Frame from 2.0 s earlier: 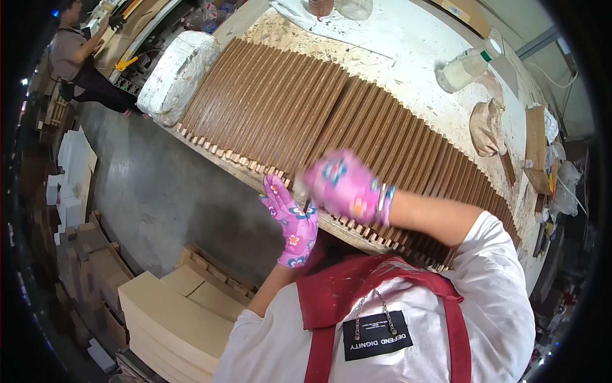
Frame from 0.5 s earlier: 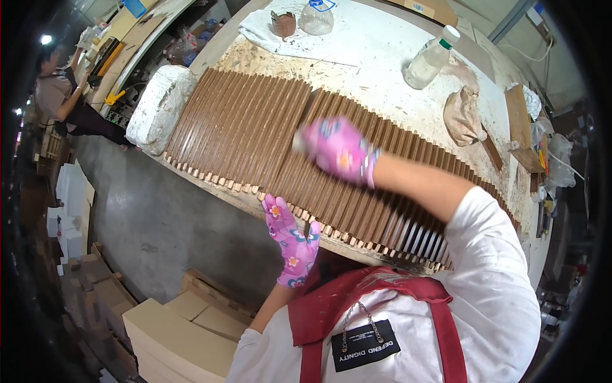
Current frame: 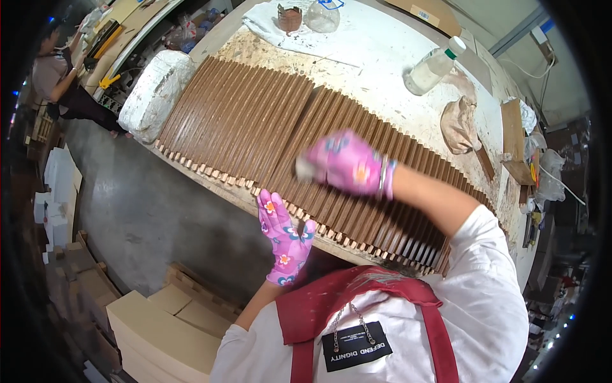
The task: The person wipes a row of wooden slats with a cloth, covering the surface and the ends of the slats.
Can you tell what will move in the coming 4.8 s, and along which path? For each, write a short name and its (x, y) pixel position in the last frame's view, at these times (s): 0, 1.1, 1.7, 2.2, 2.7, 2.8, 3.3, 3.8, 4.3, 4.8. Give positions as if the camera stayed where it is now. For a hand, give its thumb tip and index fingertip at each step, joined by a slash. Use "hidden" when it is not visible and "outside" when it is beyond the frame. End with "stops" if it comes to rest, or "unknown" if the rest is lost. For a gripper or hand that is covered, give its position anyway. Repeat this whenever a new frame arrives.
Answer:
small gray wiping cloth: (305, 169) (304, 221) (330, 102) (351, 132) (337, 186) (338, 155) (330, 121) (294, 188) (298, 200) (377, 173)
right hand: (311, 165)/(303, 157) (312, 216)/(307, 207) (341, 112)/(340, 93) (361, 139)/(353, 126) (342, 176)/(340, 172) (350, 154)/(343, 146) (326, 139)/(325, 131) (308, 188)/(291, 172) (315, 205)/(304, 194) (376, 184)/(377, 172)

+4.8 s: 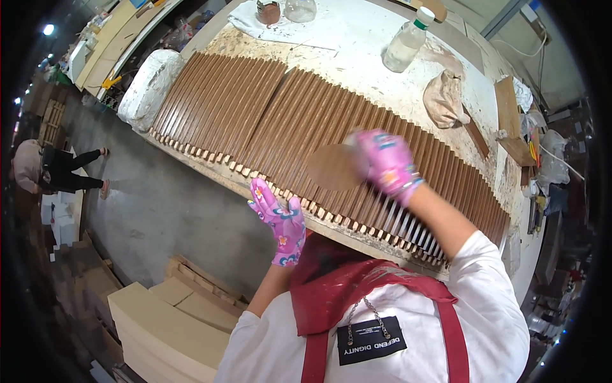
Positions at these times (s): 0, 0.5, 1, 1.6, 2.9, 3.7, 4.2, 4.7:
small gray wiping cloth: (353, 146) (419, 151) (323, 94) (332, 129) (327, 176) (319, 153) (359, 105) (341, 149)
left hand: (295, 196)/(258, 180) (284, 80)/(290, 59) (331, 86)/(341, 90) (331, 91)/(340, 95) (323, 84)/(332, 87) (326, 82)/(334, 85) (348, 105)/(362, 99) (348, 104)/(361, 100)
right hand: (351, 156)/(353, 145) (418, 163)/(428, 139) (332, 112)/(338, 90) (346, 124)/(339, 110) (342, 168)/(333, 160) (332, 159)/(325, 148) (367, 115)/(361, 101) (351, 156)/(346, 145)

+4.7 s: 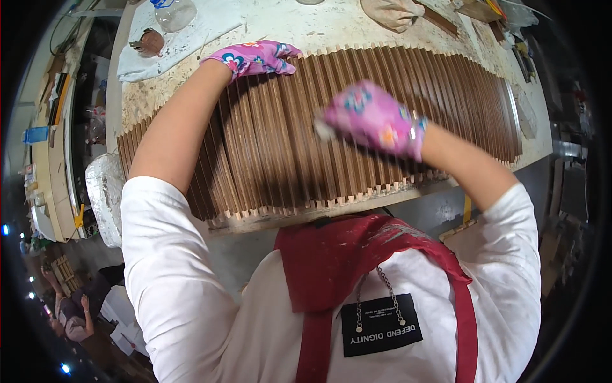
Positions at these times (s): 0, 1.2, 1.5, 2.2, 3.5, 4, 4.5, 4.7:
small gray wiping cloth: (323, 128) (310, 55) (372, 60) (387, 65) (396, 145) (401, 163) (385, 143) (387, 144)
left hand: (293, 72)/(301, 56) (360, 190)/(372, 144) (361, 189)/(375, 145) (315, 72)/(311, 48) (348, 57)/(350, 42) (348, 52)/(355, 35) (345, 54)/(359, 49) (355, 53)/(369, 50)
right hand: (337, 128)/(326, 121) (315, 64)/(314, 48) (362, 63)/(365, 44) (379, 67)/(384, 54) (404, 164)/(395, 142) (412, 157)/(396, 143) (398, 145)/(384, 134) (400, 146)/(386, 135)

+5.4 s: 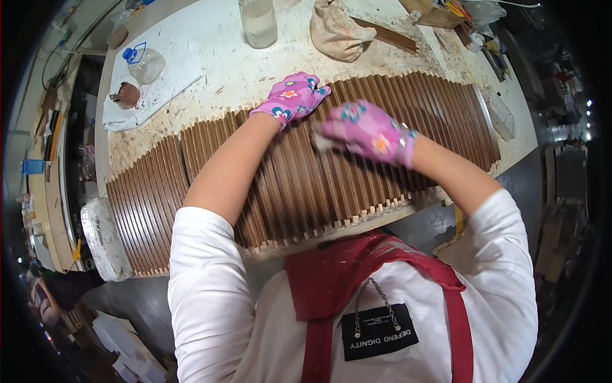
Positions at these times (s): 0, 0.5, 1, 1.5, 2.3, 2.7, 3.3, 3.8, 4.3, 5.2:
small gray wiping cloth: (322, 142) (339, 88) (343, 133) (381, 179) (404, 188) (417, 186) (434, 151) (412, 107) (349, 172) (357, 206)
brown wooden slat: hidden hidden hidden (320, 158) (327, 113) (371, 21) (378, 24) stops
left hand: (326, 91)/(313, 86) (322, 78)/(315, 78) (323, 83)/(314, 78) (313, 79)/(304, 85) (317, 17)/(317, 24) outside (290, 54)/(290, 47) (378, 210)/(382, 168) (352, 216)/(338, 185) (360, 209)/(318, 200)
right hand: (341, 155)/(329, 148) (347, 96)/(334, 84) (350, 133)/(345, 127) (394, 190)/(380, 163) (408, 204)/(404, 180) (417, 204)/(417, 180) (438, 160)/(433, 140) (420, 120)/(413, 95) (349, 169)/(356, 169) (364, 200)/(352, 191)

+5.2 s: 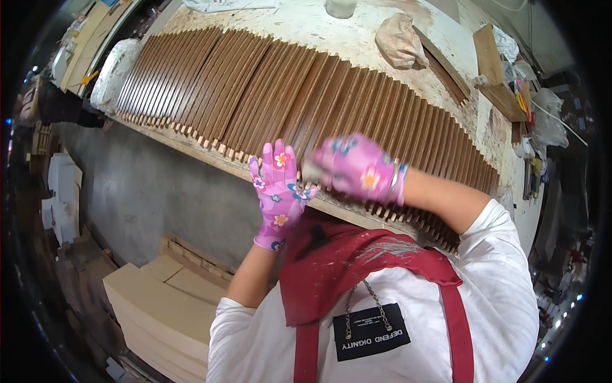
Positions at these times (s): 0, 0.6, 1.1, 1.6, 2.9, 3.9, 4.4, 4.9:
small gray wiping cloth: (313, 170) (376, 65) (364, 92) (346, 137) (362, 199) (394, 99) (394, 112) (397, 191)
left hand: (317, 186)/(286, 147) (340, 195)/(313, 152) (330, 197)/(320, 152) (331, 187)/(308, 149) (351, 201)/(332, 162) (368, 202)/(344, 161) (375, 215)/(363, 174) (372, 215)/(357, 174)
right hand: (322, 169)/(318, 154) (368, 69)/(374, 61) (358, 95)/(365, 90) (347, 143)/(349, 137) (364, 175)/(365, 171) (384, 127)/(384, 121) (390, 130)/(393, 120) (404, 177)/(401, 166)

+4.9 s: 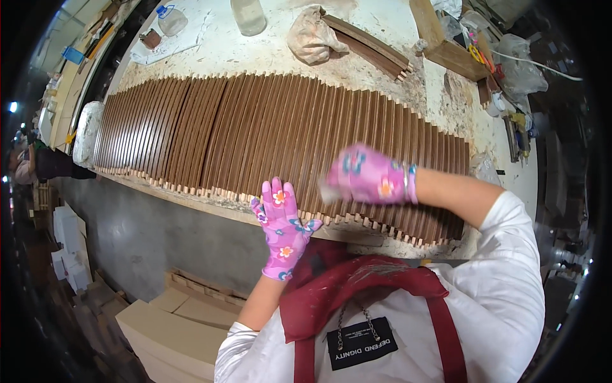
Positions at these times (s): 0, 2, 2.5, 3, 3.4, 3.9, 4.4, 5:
small gray wiping cloth: (329, 191) (344, 185) (367, 200) (356, 191) (376, 125) (365, 106) (379, 86) (375, 165)
left hand: (320, 219)/(287, 181) (332, 215)/(289, 185) (346, 217)/(315, 186) (346, 212)/(312, 183) (368, 227)/(337, 196) (384, 231)/(358, 198) (379, 222)/(347, 196) (365, 219)/(345, 192)
right hand: (333, 174)/(329, 163) (347, 180)/(348, 181) (368, 189)/(362, 182) (360, 193)/(354, 184) (387, 127)/(363, 118) (367, 113)/(363, 102) (381, 90)/(375, 71) (386, 174)/(380, 159)

